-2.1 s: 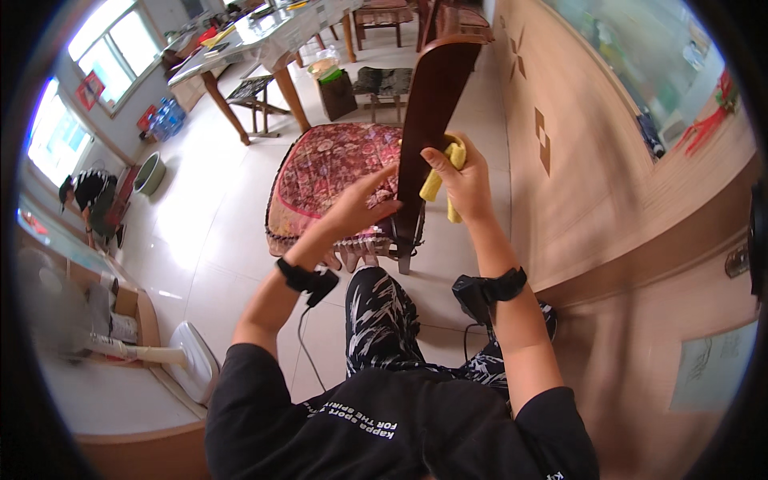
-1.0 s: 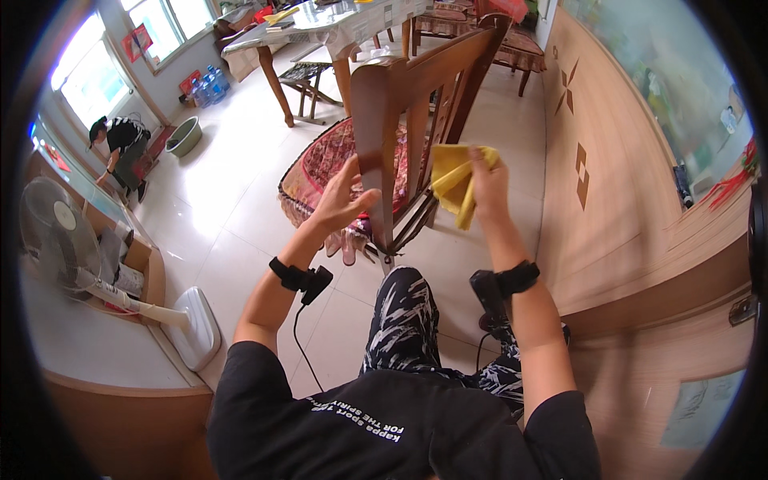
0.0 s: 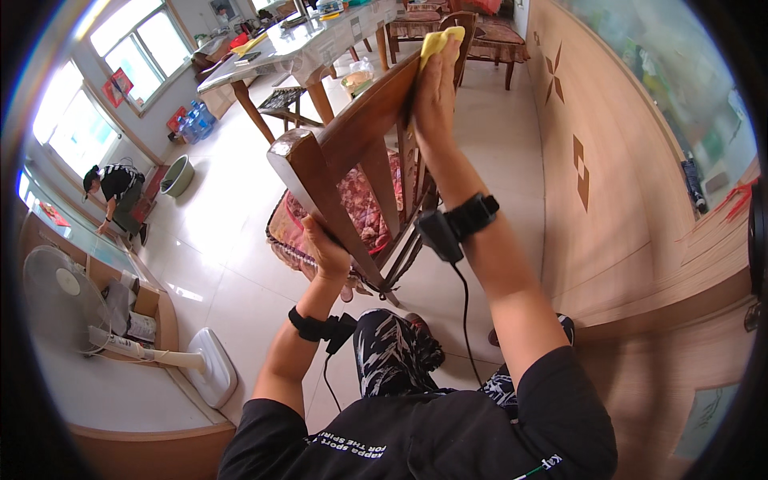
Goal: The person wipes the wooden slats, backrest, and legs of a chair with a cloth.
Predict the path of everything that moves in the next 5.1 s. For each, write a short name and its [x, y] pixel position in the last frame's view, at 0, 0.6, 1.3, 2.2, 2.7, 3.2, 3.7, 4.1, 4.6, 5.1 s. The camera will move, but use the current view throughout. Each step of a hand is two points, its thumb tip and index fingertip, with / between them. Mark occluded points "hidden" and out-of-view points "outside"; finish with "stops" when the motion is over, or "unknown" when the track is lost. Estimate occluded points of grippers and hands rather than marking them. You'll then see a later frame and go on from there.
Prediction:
yellow cloth: [440, 43] [427, 91] [438, 81] [400, 103] [463, 79] [464, 80] [440, 189] [452, 97] [430, 189] [447, 97]
wooden chair with red floral cushion: [372, 182] [377, 190] [375, 189] [376, 190] [388, 178] [395, 163] [398, 167] [393, 173] stops
left hand: [301, 221]/[335, 214] [302, 222]/[338, 217] [303, 221]/[331, 214] [305, 218]/[338, 202] [316, 213]/[345, 201] [331, 205]/[351, 202] [330, 206]/[357, 201] [324, 211]/[352, 205] stops
right hand: [436, 58]/[451, 37] [424, 96]/[427, 80] [441, 83]/[440, 80] [393, 144]/[395, 112] [478, 66]/[474, 68] [468, 81]/[469, 71] [443, 179]/[444, 183] [461, 85]/[456, 77] [434, 178]/[429, 173] [456, 89]/[453, 82]

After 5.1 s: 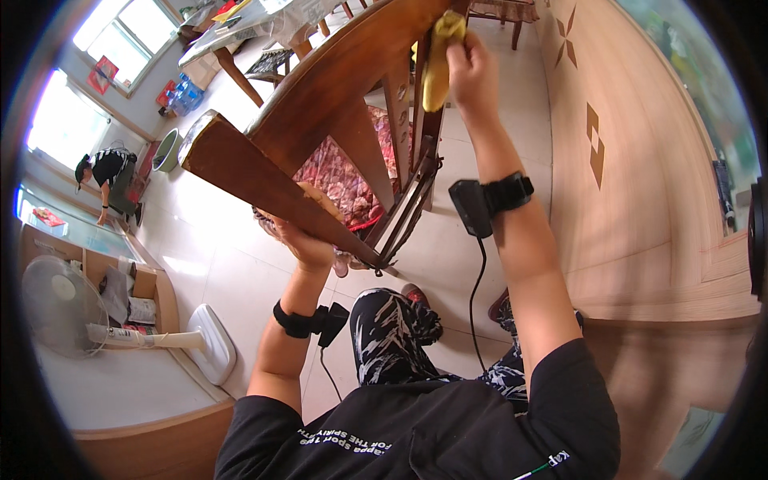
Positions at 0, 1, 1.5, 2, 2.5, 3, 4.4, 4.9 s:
yellow cloth: [439, 55] [435, 189] [424, 77] [414, 153] [393, 112] [404, 190] [361, 186] [378, 217]
wooden chair with red floral cushion: [362, 154] [361, 168] [357, 168] [352, 167] [342, 192] [348, 176] [337, 199] [346, 179]
left hand: [277, 215]/[312, 201] [275, 217]/[310, 196] [275, 217]/[310, 195] [272, 221]/[303, 194] [272, 219]/[309, 220] [274, 220]/[310, 221] [270, 221]/[305, 219] [276, 217]/[312, 220]
right hand: [451, 46]/[447, 37] [441, 167]/[438, 163] [411, 92]/[432, 69] [408, 157]/[416, 142] [394, 103]/[405, 87] [400, 201]/[404, 187] [357, 180]/[375, 180] [371, 216]/[386, 201]

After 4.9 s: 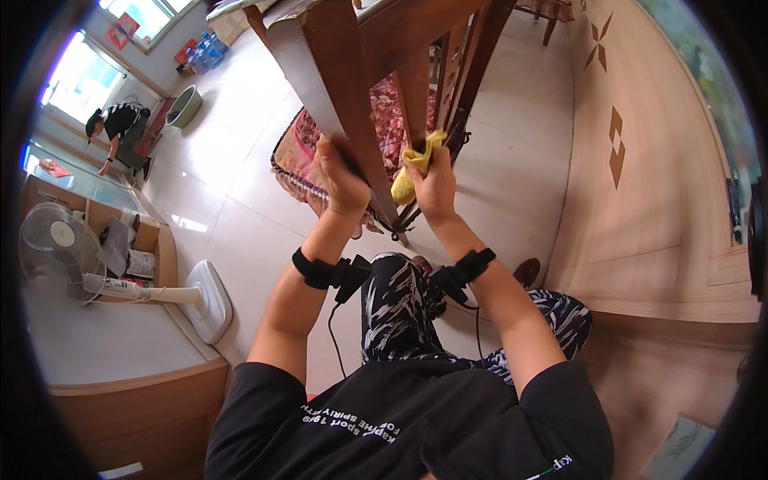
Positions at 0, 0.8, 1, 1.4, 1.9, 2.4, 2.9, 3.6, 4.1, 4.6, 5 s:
yellow cloth: [414, 163] [403, 192] [421, 185] [447, 150] [482, 110] [470, 116] [425, 179] [451, 145] [423, 195] [425, 198] [450, 150]
wooden chair with red floral cushion: [394, 114] [404, 121] [405, 117] [416, 103] [421, 87] [422, 86] [419, 99] [431, 84] [424, 99] [438, 100] [448, 94]
left hand: [315, 142]/[352, 152] [312, 140]/[351, 141] [313, 142]/[351, 143] [312, 141]/[350, 126] [333, 126]/[367, 121] [317, 122]/[369, 120] [327, 130]/[365, 128] [329, 119]/[375, 123] [322, 127]/[364, 118] [323, 118]/[370, 111] [334, 111]/[380, 107]
right hand: [407, 162]/[423, 148] [408, 205]/[400, 194] [432, 188]/[434, 178] [450, 150]/[449, 134] [487, 114]/[486, 102] [476, 125]/[474, 108] [426, 177]/[427, 174] [459, 133]/[462, 135] [426, 185]/[424, 184] [427, 183]/[428, 182] [456, 128]/[455, 132]

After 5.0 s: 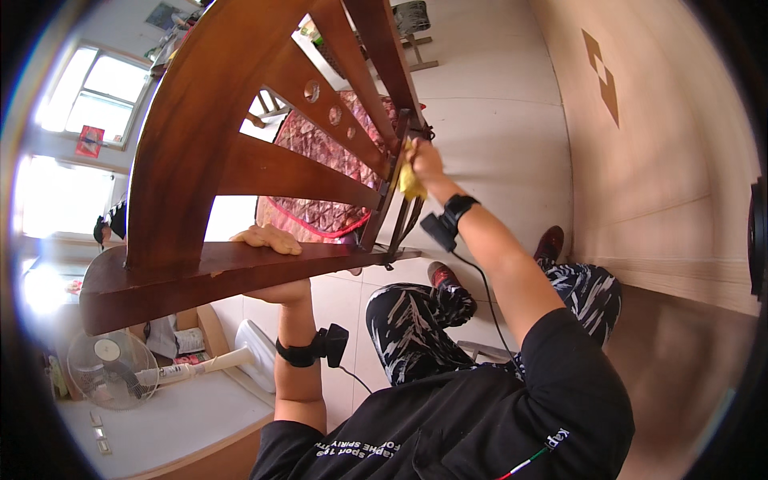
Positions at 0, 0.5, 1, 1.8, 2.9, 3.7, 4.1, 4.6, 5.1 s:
yellow cloth: [410, 175] [395, 227] [445, 202] [445, 156] [439, 179] [439, 264] [445, 256] [395, 242] [411, 245]
wooden chair with red floral cushion: [330, 174] [309, 190] [305, 192] [324, 167] [322, 184] [309, 221] [317, 242] [319, 197] [328, 204]
left hand: [219, 279]/[260, 242] [225, 284]/[262, 246] [221, 282]/[256, 246] [223, 277]/[261, 240] [223, 284]/[261, 246] [229, 289]/[263, 257] [242, 298]/[248, 253] [266, 283]/[233, 251] [212, 290]/[204, 262]
right hand: [408, 150]/[409, 153] [394, 201]/[392, 209] [452, 189]/[451, 187] [421, 168]/[418, 165] [417, 195]/[417, 194] [439, 261]/[433, 257] [455, 239]/[448, 232] [397, 218]/[384, 223] [411, 215]/[398, 219]

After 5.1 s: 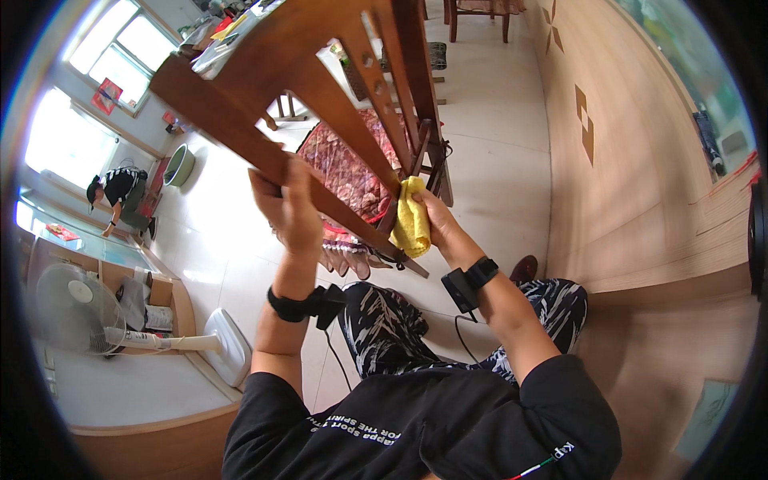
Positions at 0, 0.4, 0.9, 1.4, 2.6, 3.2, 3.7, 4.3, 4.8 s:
yellow cloth: [410, 218] [389, 218] [423, 256] [347, 265] [383, 269] [383, 267] [407, 281] [357, 279] [435, 288]
wooden chair with red floral cushion: [366, 154] [345, 175] [315, 198] [308, 197] [328, 179] [326, 186] [320, 194] [306, 206] [304, 205]
left hand: [289, 160]/[282, 147] [178, 157]/[192, 149] [165, 160]/[178, 152] [165, 157]/[178, 152] [172, 151]/[186, 144] [168, 154]/[182, 147] [164, 159]/[181, 153] stops
right hand: [415, 193]/[403, 197] [397, 197]/[388, 201] [419, 248]/[419, 237] [360, 269]/[349, 250] [391, 273]/[387, 260] [383, 266]/[385, 263] [408, 280]/[409, 276] [354, 294]/[343, 285] [422, 305]/[424, 303]

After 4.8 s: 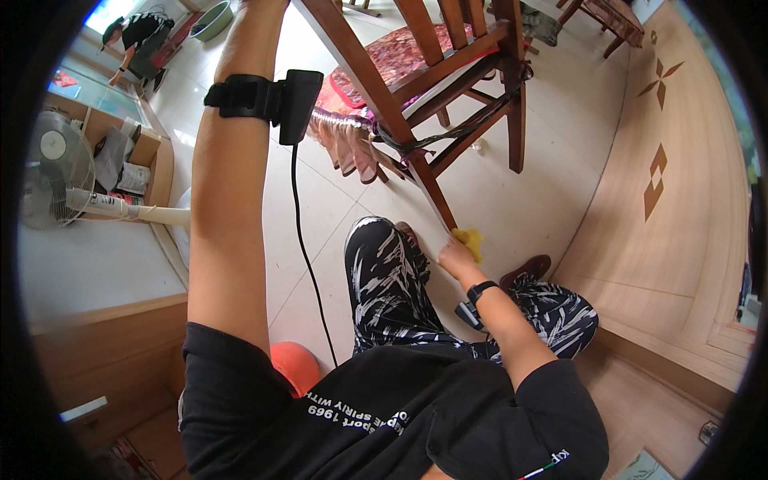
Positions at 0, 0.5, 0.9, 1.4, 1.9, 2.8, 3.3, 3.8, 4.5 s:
yellow cloth: [468, 242] [553, 119] [517, 102] [517, 95] [525, 125] [521, 108] [523, 157] [530, 107] [527, 166]
wooden chair with red floral cushion: [420, 72] [435, 55] [449, 37] [453, 34] [457, 37] [471, 38] [468, 39] [471, 40] [484, 52]
right hand: [448, 256]/[449, 254] [560, 119]/[566, 108] [515, 106]/[524, 100] [519, 98]/[521, 91] [526, 121]/[522, 122] [517, 119]/[520, 105] [525, 157]/[524, 158] [536, 98]/[529, 95] [549, 146]/[539, 143]

